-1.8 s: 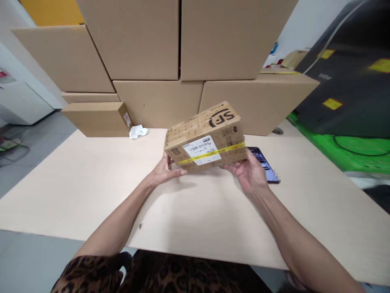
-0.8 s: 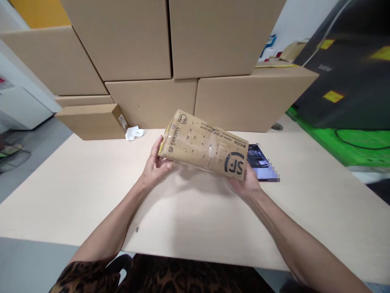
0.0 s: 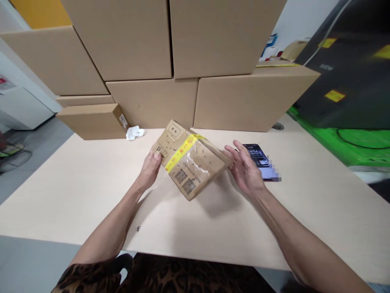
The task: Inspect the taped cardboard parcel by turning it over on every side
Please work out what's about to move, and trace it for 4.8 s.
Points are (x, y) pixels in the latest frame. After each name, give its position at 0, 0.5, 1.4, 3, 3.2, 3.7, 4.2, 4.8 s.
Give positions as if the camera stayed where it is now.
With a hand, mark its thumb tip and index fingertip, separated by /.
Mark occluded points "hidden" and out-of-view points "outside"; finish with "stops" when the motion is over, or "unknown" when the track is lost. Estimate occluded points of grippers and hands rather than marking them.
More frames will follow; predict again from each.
cardboard parcel with yellow tape: (191, 160) (199, 160) (218, 150) (190, 158) (199, 157) (206, 171) (204, 155) (212, 158)
left hand: (157, 153)/(168, 140) (157, 149)/(160, 135) (190, 186)/(177, 148) unknown
right hand: (238, 148)/(232, 143) (233, 152)/(229, 146) (231, 163)/(232, 158) (213, 200)/(223, 146) (222, 192)/(232, 142) (222, 189)/(221, 163) (238, 169)/(247, 133) (245, 168)/(256, 133)

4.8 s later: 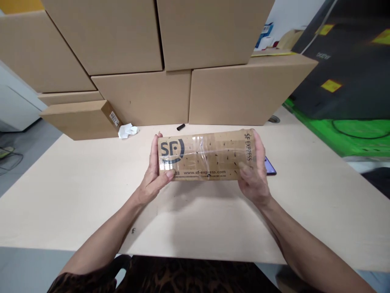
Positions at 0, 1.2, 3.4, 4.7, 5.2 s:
cardboard parcel with yellow tape: (207, 155) (207, 155) (218, 152) (200, 144) (191, 140)
left hand: (173, 174)/(158, 134) (179, 172)/(166, 140) (150, 149)/(169, 144) (154, 145)/(164, 145) (161, 145)/(178, 158)
right hand: (241, 166)/(252, 128) (227, 157)/(228, 135) unknown

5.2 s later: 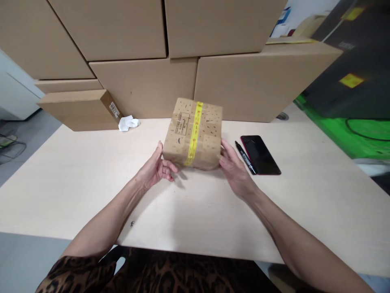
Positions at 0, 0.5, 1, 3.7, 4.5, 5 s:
cardboard parcel with yellow tape: (194, 134) (204, 133) (202, 153) (188, 165) (188, 148) (207, 144)
left hand: (161, 139)/(179, 153) (177, 168)/(168, 134) (177, 166)/(174, 134) (147, 133)/(166, 139) (131, 150)/(144, 129) (154, 177)/(161, 131)
right hand: (221, 156)/(216, 137) (242, 156)/(238, 134) (234, 157)/(237, 133) (210, 217)/(218, 190) (235, 173)/(228, 148) (210, 175)/(214, 151)

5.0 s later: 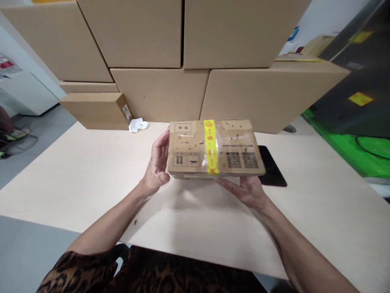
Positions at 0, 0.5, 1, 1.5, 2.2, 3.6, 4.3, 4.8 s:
cardboard parcel with yellow tape: (214, 149) (223, 155) (219, 162) (200, 152) (207, 144) (214, 170) (230, 153) (223, 161)
left hand: (164, 175)/(171, 134) (189, 189)/(182, 142) (189, 188)/(180, 135) (182, 153)/(181, 143) (154, 155)/(173, 135) (187, 167)/(183, 138) (184, 184)/(176, 140) (165, 169)/(178, 145)
right hand: (216, 180)/(221, 156) (284, 178)/(249, 146) (230, 183)/(243, 145) (228, 164)/(221, 151) (260, 164)/(235, 153) (242, 152)/(225, 146) (288, 157)/(261, 147) (280, 165)/(259, 147)

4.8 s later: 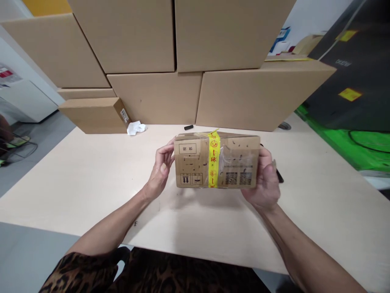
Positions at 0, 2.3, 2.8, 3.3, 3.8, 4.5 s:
cardboard parcel with yellow tape: (217, 160) (215, 148) (209, 172) (209, 166) (211, 163) (201, 142)
left hand: (162, 170)/(174, 146) (180, 165)/(176, 142) unknown
right hand: (271, 162)/(251, 146) (253, 147)/(232, 146) (236, 184)/(224, 151) (240, 176)/(233, 143) (219, 188)/(224, 142) (208, 173)/(218, 141)

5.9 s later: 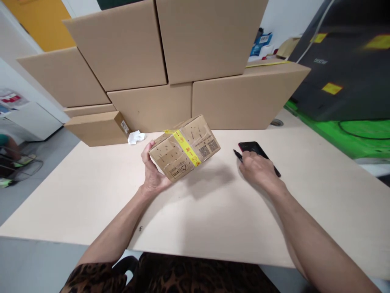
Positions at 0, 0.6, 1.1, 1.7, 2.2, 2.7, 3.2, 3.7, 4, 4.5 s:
cardboard parcel with yellow tape: hidden hidden (185, 148) (183, 147) (186, 153) (186, 153) (179, 145) (176, 144) (176, 146) (178, 147)
black marker pen: (243, 160) (244, 151) (275, 179) (260, 178) (233, 184) (233, 184) (233, 184) (233, 184) (233, 184) hidden
black smartphone with red edge: (258, 156) (258, 156) (258, 156) (258, 156) (258, 156) (255, 158) (249, 154) (210, 168) (185, 168) (177, 166)
right hand: (245, 161)/(244, 158) (242, 156)/(240, 140) (243, 164)/(239, 161) (232, 165)/(226, 164) (240, 177)/(226, 170) (245, 159)/(261, 154) (252, 152)/(256, 143) (224, 163)/(229, 145) (205, 162)/(209, 144) (197, 159)/(201, 142)

